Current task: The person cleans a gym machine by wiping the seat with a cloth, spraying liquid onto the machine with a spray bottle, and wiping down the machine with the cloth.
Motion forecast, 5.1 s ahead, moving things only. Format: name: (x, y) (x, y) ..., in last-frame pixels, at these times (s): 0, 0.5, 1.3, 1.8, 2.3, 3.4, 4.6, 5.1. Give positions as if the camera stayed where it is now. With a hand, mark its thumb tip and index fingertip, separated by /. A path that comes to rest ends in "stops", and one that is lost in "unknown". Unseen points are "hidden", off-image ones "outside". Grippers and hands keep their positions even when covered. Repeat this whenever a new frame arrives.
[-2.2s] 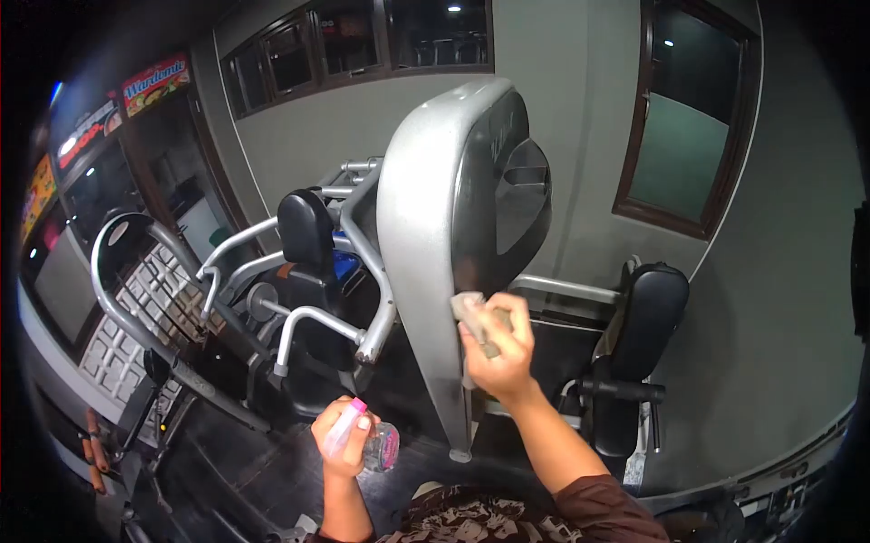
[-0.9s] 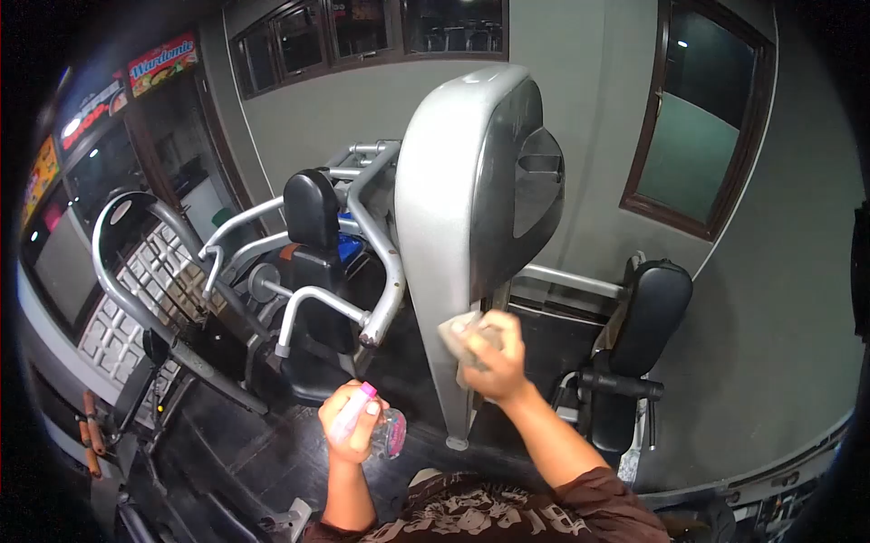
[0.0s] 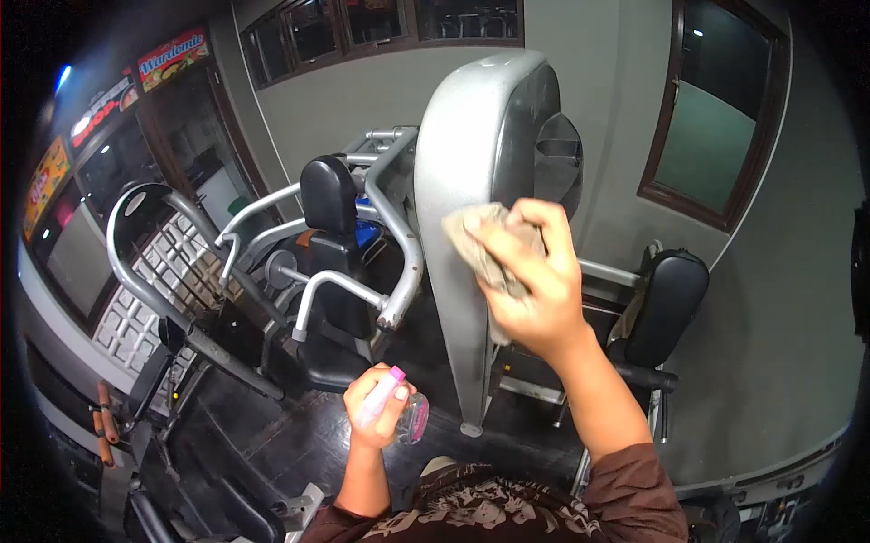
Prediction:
clear spray bottle with pink nozzle: (396, 409) (392, 415) (396, 421) (393, 422) (386, 424) (386, 420) (383, 420) (361, 426)
beige cleaning cloth: (487, 247) (484, 330) (502, 278) (485, 331) (481, 351) (472, 320) (471, 289) (451, 339)
left hand: (402, 386)/(403, 385) (399, 393)/(399, 392) (409, 400)/(407, 400) (403, 400)/(403, 399) (396, 404)/(396, 403) (396, 399)/(396, 397) (393, 401)/(391, 400) (367, 407)/(368, 403)
right hand: (485, 271)/(471, 223) (487, 339)/(472, 326) (501, 293)/(491, 254) (492, 346)/(480, 321) (484, 362)/(473, 344) (478, 338)/(460, 310) (470, 310)/(447, 279) (464, 361)/(438, 334)

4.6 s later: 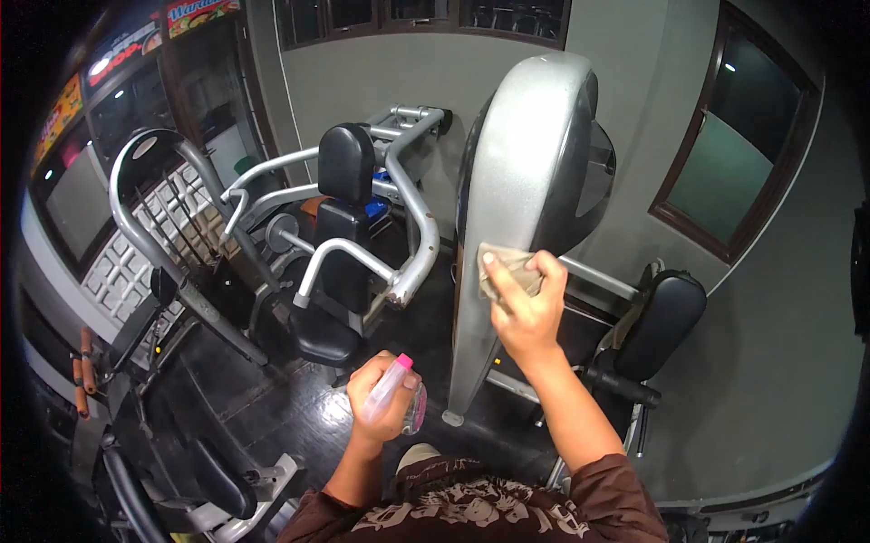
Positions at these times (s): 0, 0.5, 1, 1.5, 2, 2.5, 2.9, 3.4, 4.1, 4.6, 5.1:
clear spray bottle with pink nozzle: (398, 396) (373, 401) (327, 389) (300, 383) (276, 383) (269, 372) (288, 367) (292, 364) (291, 369) (284, 363) (275, 367)
beige cleaning cloth: (507, 271) (475, 320) (469, 332) (477, 290) (466, 253) (434, 306) (466, 327) (478, 290) (475, 297) (453, 288) (470, 343)
left hand: (410, 378)/(409, 377) (382, 381)/(382, 377) (339, 371)/(341, 370) (314, 372)/(317, 370) (284, 370)/(290, 368) (275, 358)/(282, 355) (296, 352)/(304, 348) (301, 349)/(307, 348) (298, 356)/(306, 354) (295, 354)/(299, 350) (288, 360)/(290, 354)
right hand: (500, 292)/(488, 258) (482, 345)/(465, 313) (470, 351)/(456, 320) (477, 311)/(460, 275) (469, 279)/(446, 238) (445, 325)/(425, 294) (469, 340)/(450, 316) (481, 304)/(461, 278) (474, 313)/(456, 289) (453, 310)/(436, 281) (436, 350)/(438, 329)

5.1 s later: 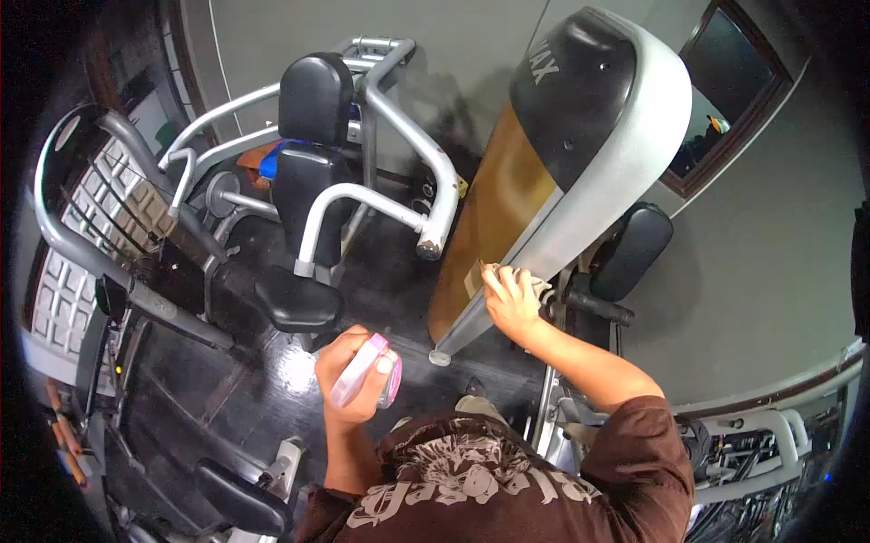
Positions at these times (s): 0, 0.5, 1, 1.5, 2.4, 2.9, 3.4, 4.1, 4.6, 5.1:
clear spray bottle with pink nozzle: (368, 375) (386, 373) (384, 386) (396, 385) (413, 376) (415, 376) (429, 368) (454, 356) (442, 358) (444, 366)
beige cleaning cloth: (527, 284) (579, 249) (543, 209) (519, 282) (584, 231) (599, 251) (531, 301) (539, 304) (523, 319) (525, 306)
left hand: (387, 359)/(383, 350) (402, 360)/(400, 352) (400, 371)/(397, 363) (420, 369)/(417, 364) (433, 361)/(427, 355) (436, 362)/(431, 358) (451, 355)/(448, 350) (477, 348)/(475, 342) (462, 350)/(462, 342) (466, 358)/(466, 349)
right hand: (490, 296)/(489, 274) (527, 246)/(535, 222) (545, 228)/(543, 207) (524, 300)/(512, 283) (578, 260)/(576, 228) (593, 273)/(605, 238) (541, 312)/(534, 292) (550, 291)/(557, 278) (535, 302)/(538, 292) (541, 291)/(550, 281)

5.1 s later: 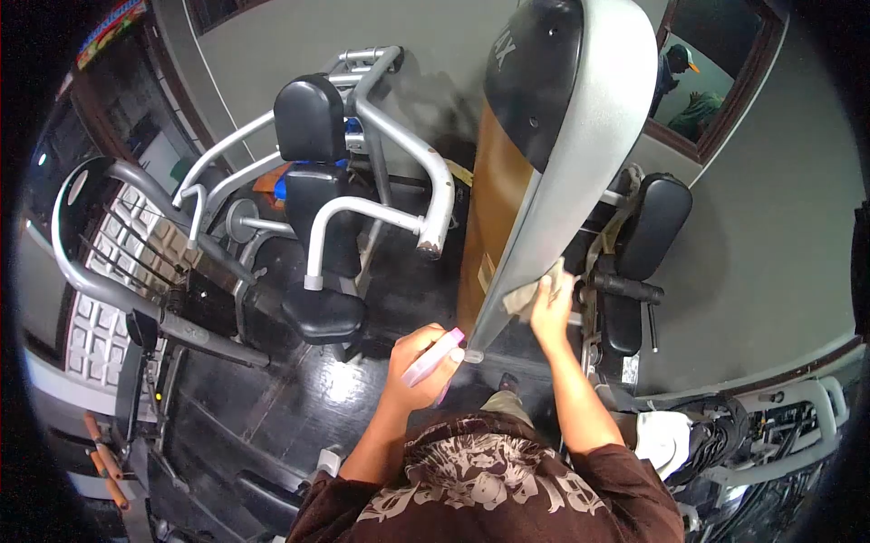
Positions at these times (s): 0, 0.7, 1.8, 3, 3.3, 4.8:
clear spray bottle with pink nozzle: (435, 362) (430, 370) (421, 364) (412, 362) (414, 363) (405, 372)
beige cleaning cloth: (530, 295) (572, 252) (523, 310) (494, 347) (509, 281) (523, 298)
left hand: (456, 354)/(456, 345) (450, 358)/(449, 356) (439, 352)/(434, 353) (429, 350)/(426, 349) (432, 349)/(429, 353) (420, 358)/(420, 346)
right hand: (544, 278)/(554, 266) (589, 231)/(596, 220) (536, 288)/(517, 293) (505, 322)/(493, 321) (527, 254)/(504, 250) (488, 316)/(487, 307)

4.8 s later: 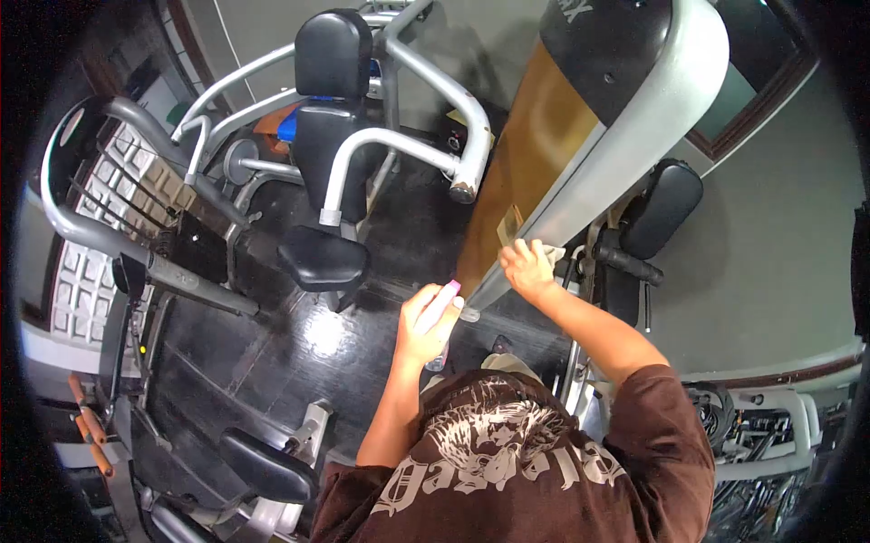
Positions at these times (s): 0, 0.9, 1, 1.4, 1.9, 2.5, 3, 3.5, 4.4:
clear spray bottle with pink nozzle: (436, 316) (445, 330) (454, 324) (486, 279) (429, 239) (360, 218) (348, 202) (359, 204) (350, 202)
beige cleaning cloth: (546, 254) (517, 301) (514, 307) (580, 207) (590, 135) (521, 199) (532, 221) (583, 135) (557, 180)
left hand: (454, 301)/(455, 289) (466, 316)/(460, 313) (478, 311)/(470, 305) (512, 270)/(504, 258) (454, 235)/(448, 229) (387, 218)/(385, 215) (368, 197)/(373, 196) (381, 202)/(384, 198) (370, 201)/(373, 199)
right hand: (511, 268)/(509, 259) (511, 307)/(506, 301) (517, 306)/(509, 295) (597, 226)/(588, 192) (577, 156)/(579, 141) (519, 216)/(521, 209) (521, 235)/(525, 232) (577, 162)/(576, 138) (547, 200)/(552, 187)

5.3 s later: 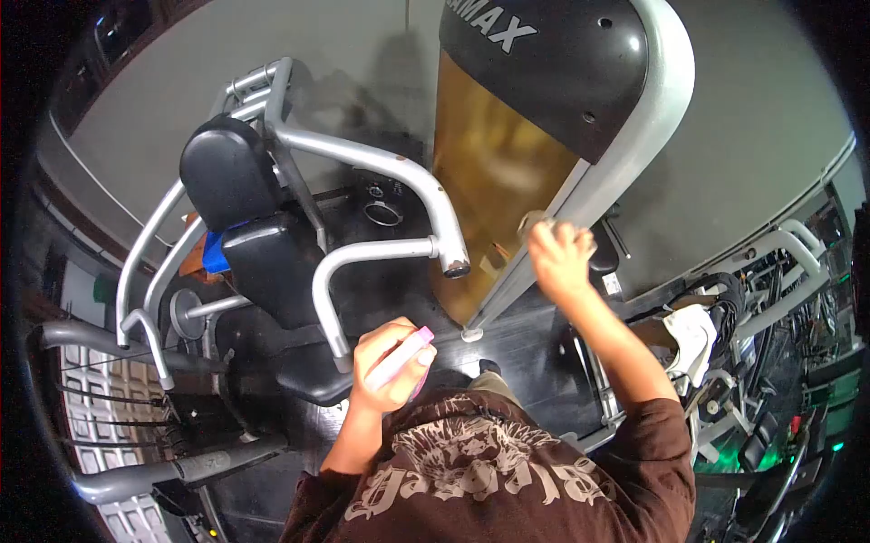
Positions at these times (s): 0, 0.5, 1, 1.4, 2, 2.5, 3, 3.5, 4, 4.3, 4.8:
clear spray bottle with pink nozzle: (402, 361) (410, 366) (399, 374) (397, 376) (388, 374) (390, 365) (402, 353) (413, 342) (404, 343) (401, 348) (408, 351)
beige cleaning cloth: (537, 225) (519, 235) (529, 225) (559, 169) (536, 172) (513, 231) (535, 232) (550, 190) (545, 163) (551, 242) (531, 190)
left hand: (430, 352)/(423, 344) (443, 358)/(433, 345) (429, 364)/(423, 352) (425, 365)/(419, 354) (412, 362)/(407, 354) (414, 354)/(410, 345) (431, 341)/(426, 334) (437, 332)/(431, 325) (428, 331)/(424, 325) (429, 336)/(423, 328) (433, 337)/(428, 333)
right hand: (535, 250)/(535, 236) (533, 265)/(522, 246) (518, 247)/(519, 236) (541, 188)/(543, 181) (536, 201)/(532, 186) (511, 251)/(511, 239) (522, 251)/(524, 244) (544, 214)/(540, 201) (544, 193)/(540, 179) (512, 255)/(514, 246) (510, 205)/(515, 197)

